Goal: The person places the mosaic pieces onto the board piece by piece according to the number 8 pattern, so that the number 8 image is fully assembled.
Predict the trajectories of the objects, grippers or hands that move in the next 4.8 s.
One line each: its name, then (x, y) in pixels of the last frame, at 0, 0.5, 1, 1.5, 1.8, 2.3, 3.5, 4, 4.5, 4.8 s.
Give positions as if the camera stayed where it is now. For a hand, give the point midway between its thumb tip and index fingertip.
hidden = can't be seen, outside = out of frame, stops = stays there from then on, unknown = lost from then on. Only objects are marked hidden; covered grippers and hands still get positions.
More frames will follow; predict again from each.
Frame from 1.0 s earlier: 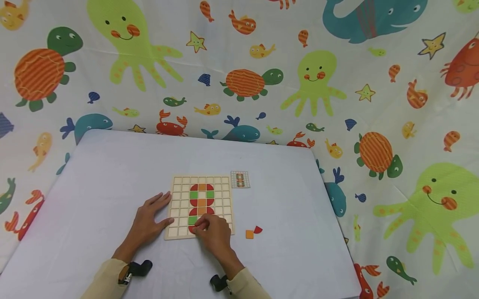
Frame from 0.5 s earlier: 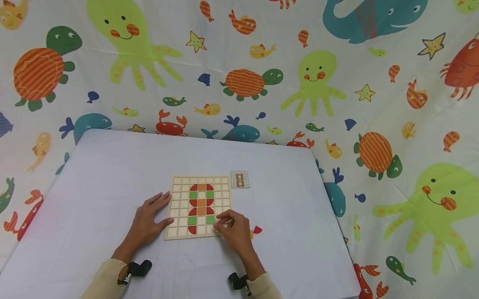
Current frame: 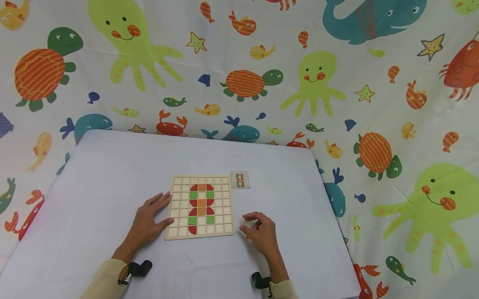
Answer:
orange square mosaic piece: (250, 235) (249, 234) (248, 232) (229, 229) (216, 229) (204, 229) stops
right hand: (237, 224) (246, 234) (246, 235) (227, 231) (213, 231) (201, 231) (227, 224) (251, 230) (253, 239) (252, 238)

